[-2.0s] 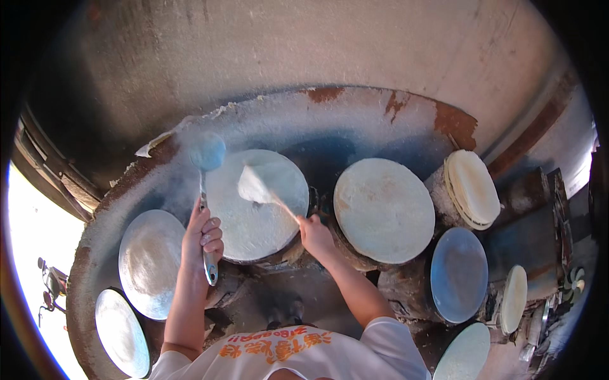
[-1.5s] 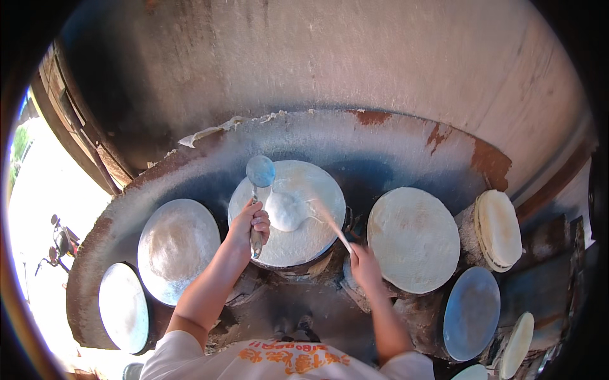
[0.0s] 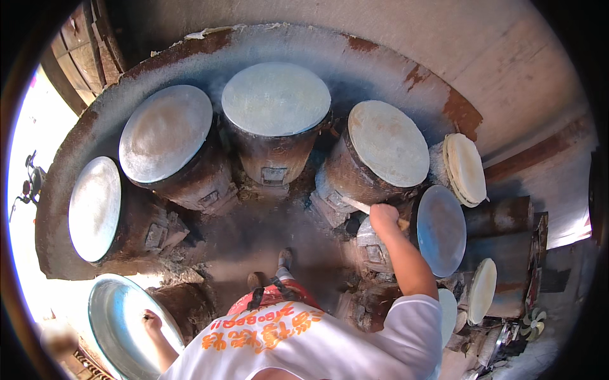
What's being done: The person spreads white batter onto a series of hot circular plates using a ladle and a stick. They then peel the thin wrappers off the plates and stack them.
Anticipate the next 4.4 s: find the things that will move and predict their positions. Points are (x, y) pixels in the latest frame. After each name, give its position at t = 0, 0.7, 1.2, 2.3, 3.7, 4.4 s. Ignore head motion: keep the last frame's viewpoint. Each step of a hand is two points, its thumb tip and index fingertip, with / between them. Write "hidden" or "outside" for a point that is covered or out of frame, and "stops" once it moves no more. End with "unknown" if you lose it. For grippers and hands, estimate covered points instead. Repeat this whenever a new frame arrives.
long flat wooden spreading stick: (366, 209) (370, 208) (378, 220) (435, 146) (464, 113) (430, 95)
left hand: (142, 312)/(142, 309) (143, 294)/(153, 293) (115, 275)/(111, 276) (365, 113)/(369, 109) (387, 106)/(391, 100) (371, 98)/(373, 89)
right hand: (377, 213)/(377, 215) (363, 210)/(363, 210) (390, 239)/(388, 231) (426, 165)/(428, 168) (450, 138)/(447, 141) (430, 134)/(435, 136)

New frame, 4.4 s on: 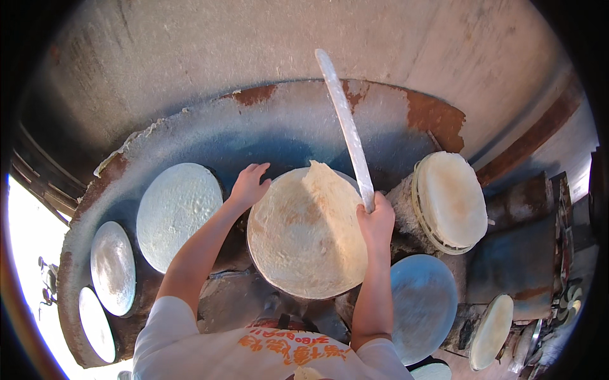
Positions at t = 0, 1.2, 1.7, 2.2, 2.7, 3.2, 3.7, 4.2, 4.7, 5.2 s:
long flat wooden spreading stick: (350, 138) (427, 183) (457, 174) (492, 217) (488, 225) (491, 247) outside outside outside outside
thin round wrapper with browned centre: (309, 231) (327, 209) (360, 172) (420, 180) (457, 200) (459, 205) stops
thin round pale wrapper: (433, 372) (433, 372) (433, 372) (433, 372) (433, 372) (433, 372) (433, 372) outside outside outside
left hand: (267, 179)/(268, 163) (286, 232)/(289, 228) (362, 149)/(358, 141) (489, 149)/(488, 142) (466, 204)/(469, 199) (416, 252)/(421, 247) (398, 379)/(411, 372) (438, 365)/(449, 360) (447, 371)/(447, 368) outside
right hand: (361, 205)/(371, 204) (420, 238)/(423, 249) (441, 199)/(429, 192) (450, 236)/(456, 245) (467, 236)/(468, 240) (470, 270)/(464, 273) outside outside outside outside

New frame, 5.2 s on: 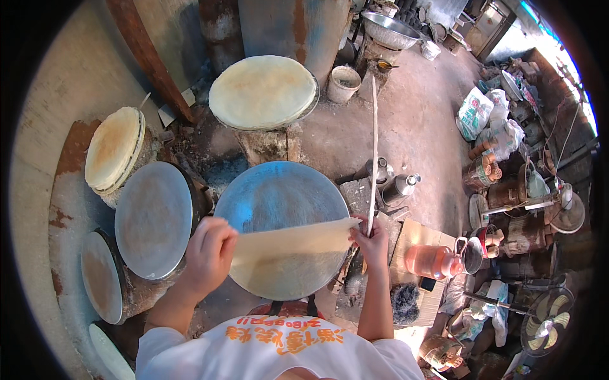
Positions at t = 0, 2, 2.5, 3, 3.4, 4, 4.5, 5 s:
long flat wooden spreading stick: (374, 166) (218, 362) outside outside outside hidden outside outside
thin round pale wrapper: (288, 252) (272, 224) stops
left hand: (232, 236)/(230, 234) outside outside outside outside unknown
right hand: (353, 231)/(359, 222) (255, 357)/(243, 353) outside outside outside unknown

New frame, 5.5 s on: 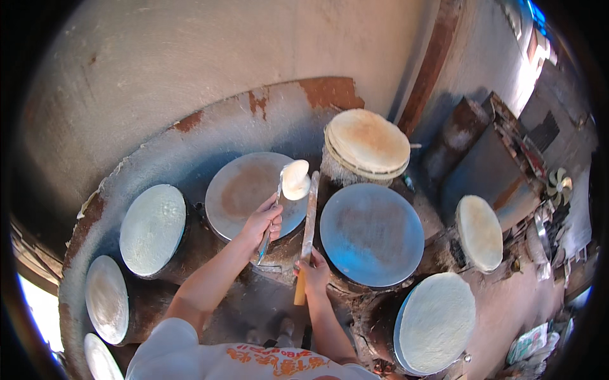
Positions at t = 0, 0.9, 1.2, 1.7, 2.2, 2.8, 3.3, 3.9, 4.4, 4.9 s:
metal ladle: (278, 199) (237, 179) (210, 180) (196, 193) (196, 200) (189, 217) (188, 224) (214, 246) (186, 224) (154, 240)
long flat wooden spreading stick: (308, 236) (296, 198) (293, 191) (270, 180) (254, 179) (263, 190) (244, 193) (273, 197) (284, 210) (242, 250)
left hand: (277, 204)/(282, 201) (238, 191)/(239, 181) (206, 191)/(207, 188) (200, 206)/(198, 195) (210, 210)/(196, 201) (204, 234)/(189, 222) (202, 241)/(186, 229) (226, 270)/(214, 256) (192, 244)/(187, 226) (154, 248)/(150, 259)
right hand: (298, 260)/(308, 248) (297, 236)/(296, 223) (298, 227)/(295, 215) (289, 210)/(282, 200) (286, 200)/(277, 193) (292, 194)/(281, 192) (281, 195)/(272, 192) (308, 207)/(296, 203) (309, 248)/(305, 236) (239, 268)/(246, 262)

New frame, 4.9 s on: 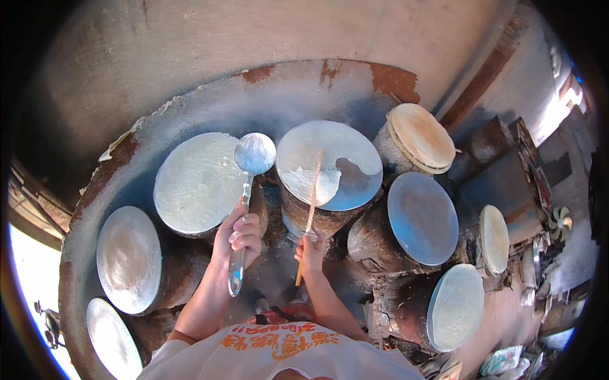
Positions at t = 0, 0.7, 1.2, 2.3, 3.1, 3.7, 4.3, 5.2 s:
metal ladle: (245, 198) (276, 184) (305, 174) (322, 152) (322, 174) (173, 264) (133, 245) (109, 261)
long flat wooden spreading stick: (310, 217) (356, 214) (370, 203) (368, 186) (326, 226) (289, 257) (171, 251) (147, 242)
left hand: (241, 206)/(238, 220) (278, 203)/(276, 183) (309, 196)/(304, 173) (321, 146)/(319, 152) (316, 173)/(309, 179) (168, 265)/(173, 284) (135, 246)/(132, 233) (115, 264)/(109, 253)
right hand: (305, 235)/(312, 230) (356, 232)/(357, 223) (374, 226)/(370, 219) (378, 218)/(381, 207) (357, 216)/(357, 210) (315, 292)/(313, 277) (182, 271)/(176, 258) (172, 275)/(165, 265)

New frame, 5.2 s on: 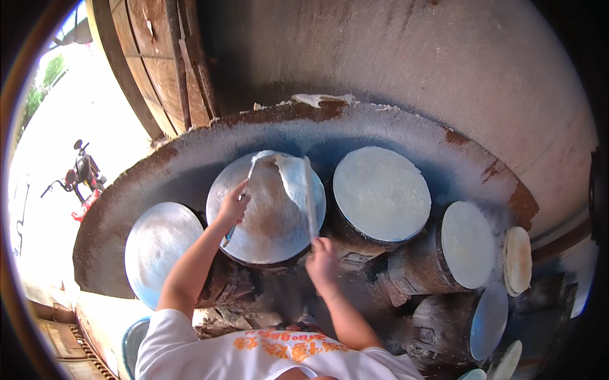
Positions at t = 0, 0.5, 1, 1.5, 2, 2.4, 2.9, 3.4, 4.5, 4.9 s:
metal ladle: (244, 190) (220, 196) (200, 218) (213, 235) (203, 247) (202, 250) (208, 264) (244, 294) (183, 304) (195, 291)
long flat wooden spreading stick: (311, 207) (291, 194) (304, 178) (249, 195) (244, 205) (245, 216) (261, 216) (286, 230) (290, 262) (303, 265)
left hand: (250, 198)/(248, 183) (222, 204)/(221, 191) (211, 233)/(198, 216) (231, 245)/(209, 234) (225, 253)/(199, 245) (227, 261)/(201, 253) (226, 271)/(202, 261) (263, 305)/(242, 292) (209, 335)/(185, 305) (218, 322)/(194, 294)
right hand: (315, 252)/(316, 239) (305, 230)/(302, 218) (320, 217)/(314, 206) (284, 215)/(273, 209) (288, 219)/(278, 216) (291, 220)/(280, 220) (307, 210)/(294, 208) (333, 220)/(319, 219) (293, 278)/(294, 271) (313, 286)/(311, 277)

